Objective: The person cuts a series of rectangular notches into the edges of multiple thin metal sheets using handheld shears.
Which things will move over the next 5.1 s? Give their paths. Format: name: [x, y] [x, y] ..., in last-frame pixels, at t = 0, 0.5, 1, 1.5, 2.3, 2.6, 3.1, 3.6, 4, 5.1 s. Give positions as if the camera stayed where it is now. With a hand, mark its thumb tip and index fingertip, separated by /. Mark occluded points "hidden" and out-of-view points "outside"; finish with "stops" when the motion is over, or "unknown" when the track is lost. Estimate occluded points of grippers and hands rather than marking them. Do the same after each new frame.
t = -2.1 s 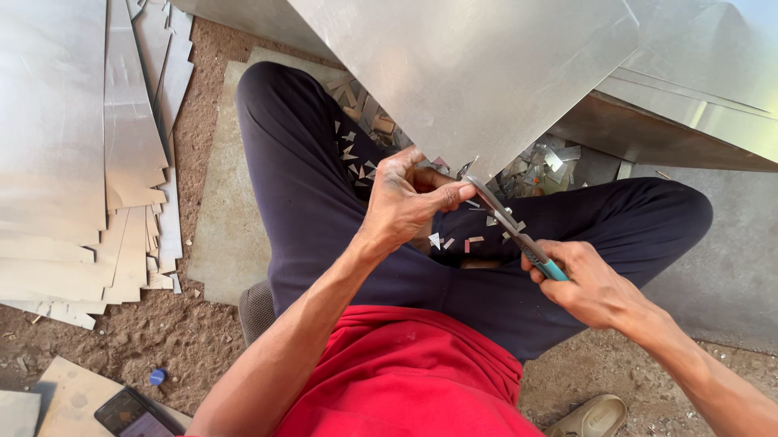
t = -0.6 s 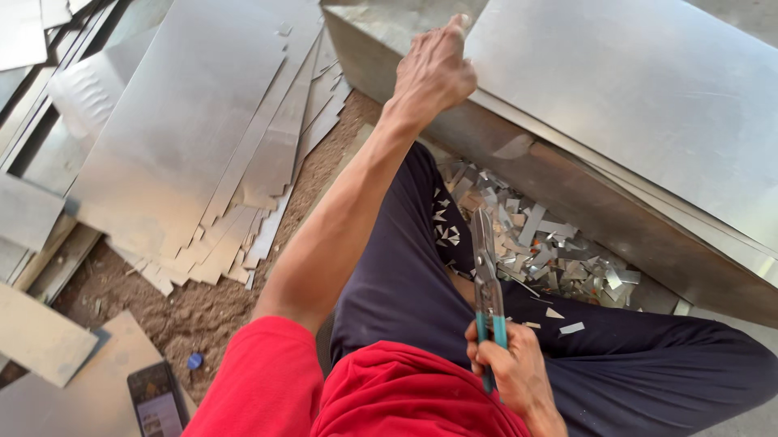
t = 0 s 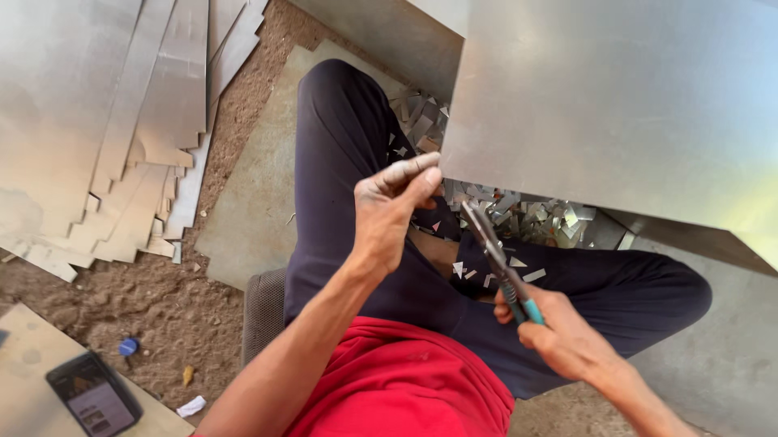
teal-handled metal shears: [502, 267] [505, 237] [538, 306] [510, 284] [503, 265] [513, 291] [533, 316] [531, 318] [521, 305] [525, 316]
thin silver metal sheet: [620, 109] [535, 87] [601, 93] [611, 165] [594, 192] [667, 204] [634, 194] [615, 194] [608, 168] [634, 172]
left hand: [436, 173]/[437, 158] [433, 184]/[400, 175] [478, 107]/[477, 151] [480, 183]/[483, 187] [481, 163]/[459, 187] [515, 145]/[504, 159] [582, 248]/[571, 244] [595, 248]/[583, 239] [505, 210]/[491, 198] [494, 208]/[498, 200]
right hand: [520, 329]/[500, 301] [533, 277]/[533, 271] [543, 356]/[539, 355] [517, 352]/[498, 323] [512, 321]/[504, 316] [523, 349]/[506, 329] [496, 367]/[486, 340] [496, 365]/[482, 346] [522, 378]/[496, 327] [507, 367]/[500, 366]

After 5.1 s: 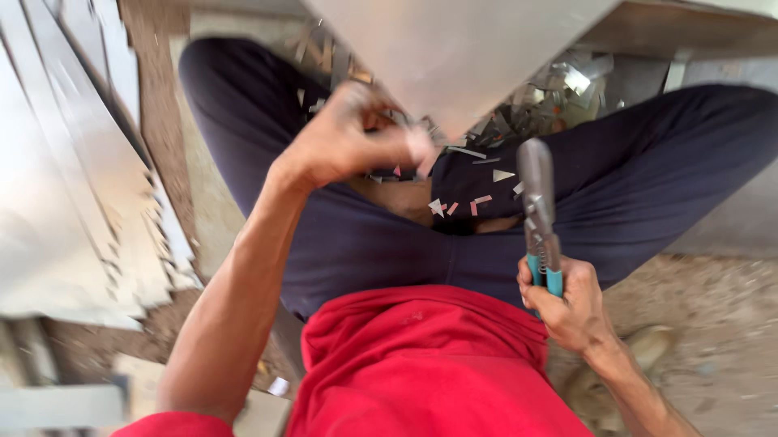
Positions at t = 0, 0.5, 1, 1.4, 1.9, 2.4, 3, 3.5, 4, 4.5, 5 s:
teal-handled metal shears: [540, 222] [548, 213] [545, 208] [573, 230] [575, 216] [504, 186] [494, 177] [537, 207] [526, 218] [540, 203] [516, 208]
thin silver metal sheet: [456, 49] outside outside [434, 1] outside outside [543, 29] [411, 64] [416, 96] [418, 106] [440, 40]
left hand: [423, 129]/[432, 113] [607, 134]/[598, 123] [578, 129]/[567, 119] [552, 152]/[540, 143] [640, 98]/[648, 84] [395, 77]/[411, 91] [412, 100]/[421, 122] [461, 108]/[461, 126] [507, 135]/[515, 135] [506, 147]/[511, 143] [418, 80]/[407, 74]
right hand: [529, 286]/[523, 286] [499, 275]/[492, 224] [500, 249]/[498, 242] [538, 284]/[535, 283] [535, 270]/[527, 263] [505, 269]/[479, 238] [495, 254]/[483, 244] [515, 280]/[495, 240] [492, 293]/[480, 238] [502, 276]/[487, 247] [524, 267]/[517, 262]

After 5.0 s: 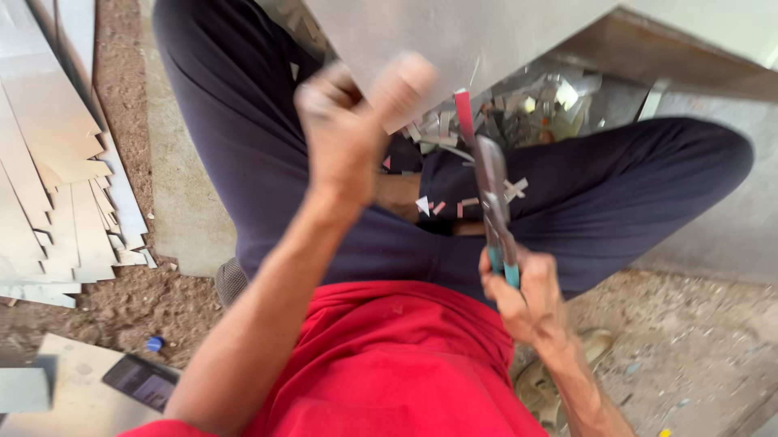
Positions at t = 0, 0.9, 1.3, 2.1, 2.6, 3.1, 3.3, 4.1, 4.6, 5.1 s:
teal-handled metal shears: [496, 216] [517, 168] [497, 146] [489, 178] [503, 198] [501, 232] [502, 230] [525, 242] [528, 240] [538, 231]
thin silver metal sheet: [456, 42] [472, 29] [476, 40] [501, 71] [501, 45] outside outside outside [498, 43] [477, 70]
left hand: [428, 80]/[415, 71] [413, 116]/[380, 55] [404, 111]/[374, 51] [452, 118]/[428, 70] [446, 111]/[444, 48] [454, 131]/[455, 51] [463, 89]/[456, 39] [433, 28]/[443, 22] [558, 154]/[559, 160] [545, 162]/[547, 169]
right hand: [497, 273]/[491, 268] [540, 248]/[511, 210] [525, 224]/[493, 190] [475, 266]/[462, 223] [497, 279]/[482, 262] [482, 298]/[470, 286] [485, 290]/[470, 281] [486, 286]/[476, 272] [499, 305]/[484, 263] [510, 298]/[496, 272]

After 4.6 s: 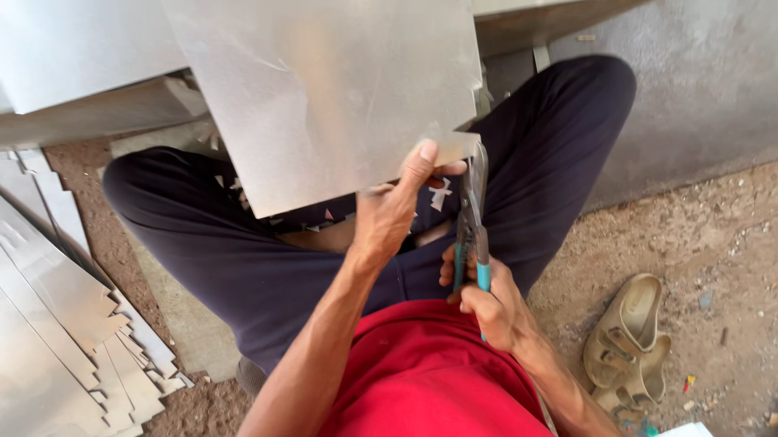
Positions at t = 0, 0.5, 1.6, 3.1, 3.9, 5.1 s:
teal-handled metal shears: [473, 225] [479, 213] [482, 221] [446, 220] [180, 282] [400, 209]
thin silver metal sheet: [334, 91] [335, 116] [375, 110] outside outside [68, 349]
thin silver metal sheet: [85, 46] [85, 46] [85, 46] [85, 46] [85, 46] [327, 66]
left hand: [428, 148]/[445, 149] [430, 157]/[447, 160] [449, 152]/[450, 143] [235, 72]/[229, 145] outside [313, 182]/[291, 141]
right hand: [471, 295]/[448, 263] [479, 285]/[463, 265] [474, 286]/[461, 275] [459, 271]/[449, 270] [250, 322]/[252, 319] [422, 276]/[402, 255]

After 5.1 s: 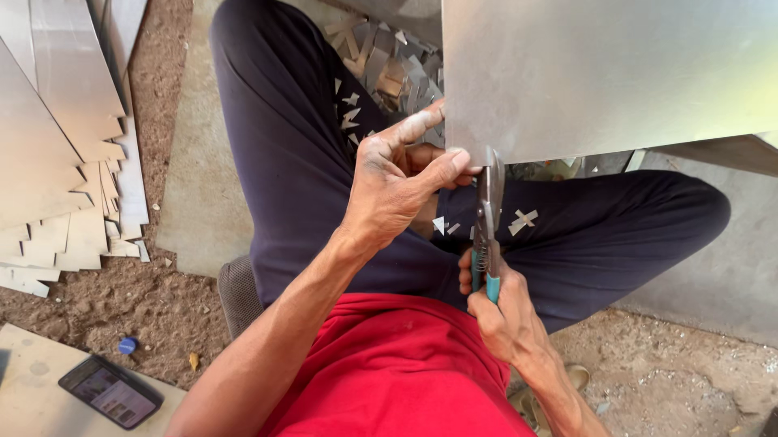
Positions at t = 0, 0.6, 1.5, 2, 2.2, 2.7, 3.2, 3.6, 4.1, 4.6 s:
teal-handled metal shears: [489, 225] [482, 241] [525, 229] [520, 256] [522, 256] [533, 258] [531, 245] [537, 251] [498, 194] [522, 186]
thin silver metal sheet: [608, 75] [516, 82] [434, 111] [404, 82] [404, 80] [448, 65] [496, 116] [494, 136] [482, 56] [508, 53]
left hand: [460, 159]/[448, 103] [429, 98]/[430, 142] [526, 164]/[531, 154] [525, 164]/[511, 167] [512, 168]/[506, 163] [458, 158]/[460, 141] [550, 187]/[541, 172] [578, 185]/[572, 177] [425, 144]/[392, 85] [456, 155]/[440, 103]
right hand: [477, 297]/[461, 266] [490, 302]/[475, 278] [487, 291]/[476, 278] [504, 315]/[497, 313] [497, 314]/[486, 306] [495, 309]/[485, 297] [487, 302]/[478, 276] [487, 302]/[477, 275] [517, 268]/[490, 233] [543, 241]/[543, 236]

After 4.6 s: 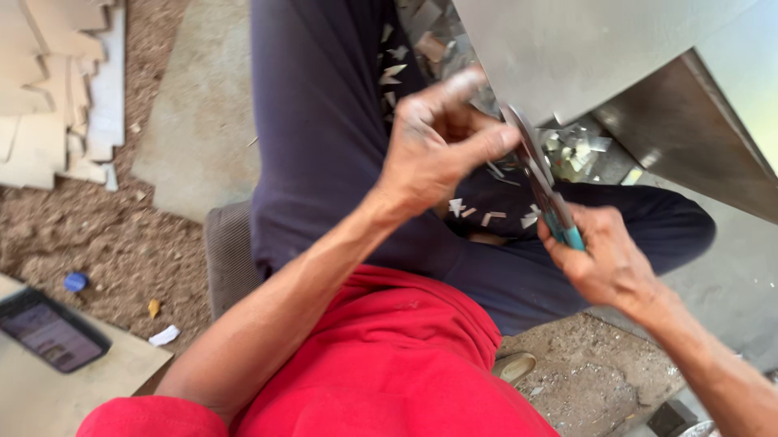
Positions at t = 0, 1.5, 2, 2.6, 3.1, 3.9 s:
teal-handled metal shears: [542, 182] [497, 211] [489, 246] [513, 235] [518, 180] [521, 166]
thin silver metal sheet: [571, 46] [672, 149] [712, 96] outside [691, 36] [663, 48]
left hand: [508, 139]/[498, 81] [507, 150]/[482, 114] outside/[574, 49] outside [461, 101]/[453, 81] [456, 106]/[397, 91]
right hand: [551, 238]/[550, 233] [489, 286]/[473, 252] [485, 296]/[480, 291] [496, 286]/[489, 283] [549, 254]/[521, 220] [562, 219]/[561, 216]

